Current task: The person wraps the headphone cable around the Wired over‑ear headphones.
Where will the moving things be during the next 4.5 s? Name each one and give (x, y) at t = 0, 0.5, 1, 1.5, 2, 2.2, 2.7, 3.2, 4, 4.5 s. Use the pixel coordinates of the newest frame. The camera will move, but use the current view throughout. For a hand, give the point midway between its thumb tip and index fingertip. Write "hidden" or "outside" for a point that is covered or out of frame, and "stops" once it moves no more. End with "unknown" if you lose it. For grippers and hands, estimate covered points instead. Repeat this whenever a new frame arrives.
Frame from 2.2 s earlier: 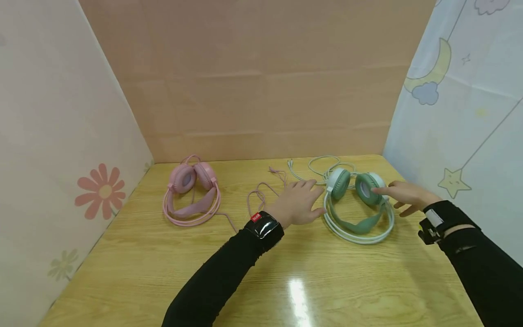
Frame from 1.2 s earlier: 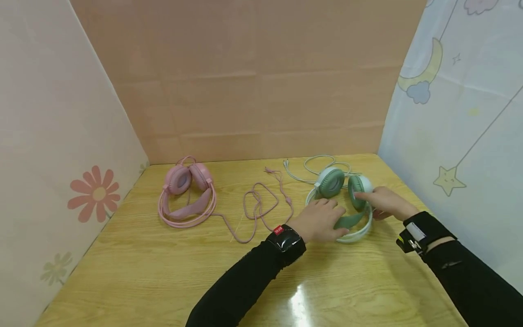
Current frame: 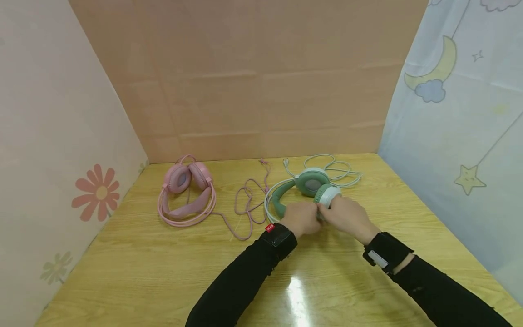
green and white over-ear headphones: (305, 193) (303, 193) (301, 192) (301, 193) (297, 189) (296, 189) (295, 186) (292, 185) (289, 182) (286, 184)
pale green headphone cable: (334, 170) (334, 170) (334, 170) (334, 170) (334, 170) (334, 170) (334, 170) (335, 172) (341, 178) (343, 178)
left hand: (322, 226) (314, 225) (306, 220) (300, 217) (289, 205) (286, 203) (280, 195) (278, 193) (278, 190) (271, 185)
right hand: (333, 214) (329, 214) (325, 218) (331, 211) (340, 192) (344, 184) (334, 183) (321, 183) (320, 188) (327, 188)

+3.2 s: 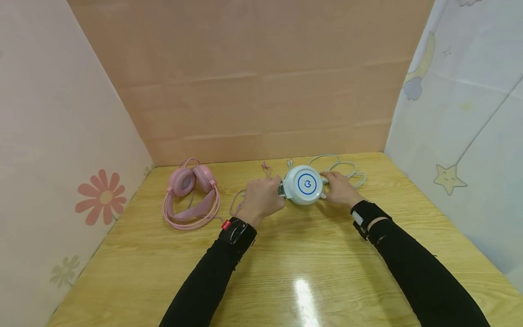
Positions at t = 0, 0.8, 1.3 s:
left hand: (282, 194) (282, 191) (275, 186)

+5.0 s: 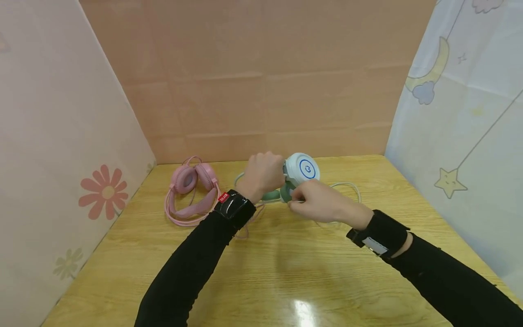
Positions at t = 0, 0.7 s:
pale green headphone cable: (340, 192) (324, 210)
right hand: (304, 208) (310, 181)

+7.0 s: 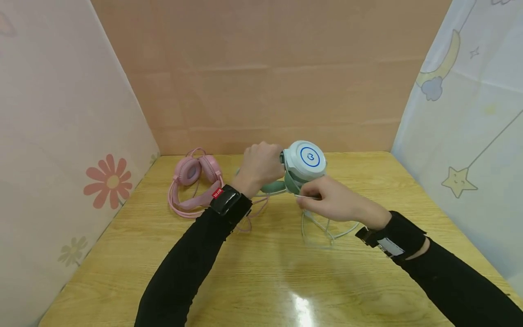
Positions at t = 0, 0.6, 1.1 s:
green and white over-ear headphones: (297, 171) (299, 174) (302, 183)
pale green headphone cable: (319, 225) (312, 212) (315, 210)
left hand: (281, 164) (285, 169) (288, 172)
right hand: (306, 208) (312, 181) (310, 176)

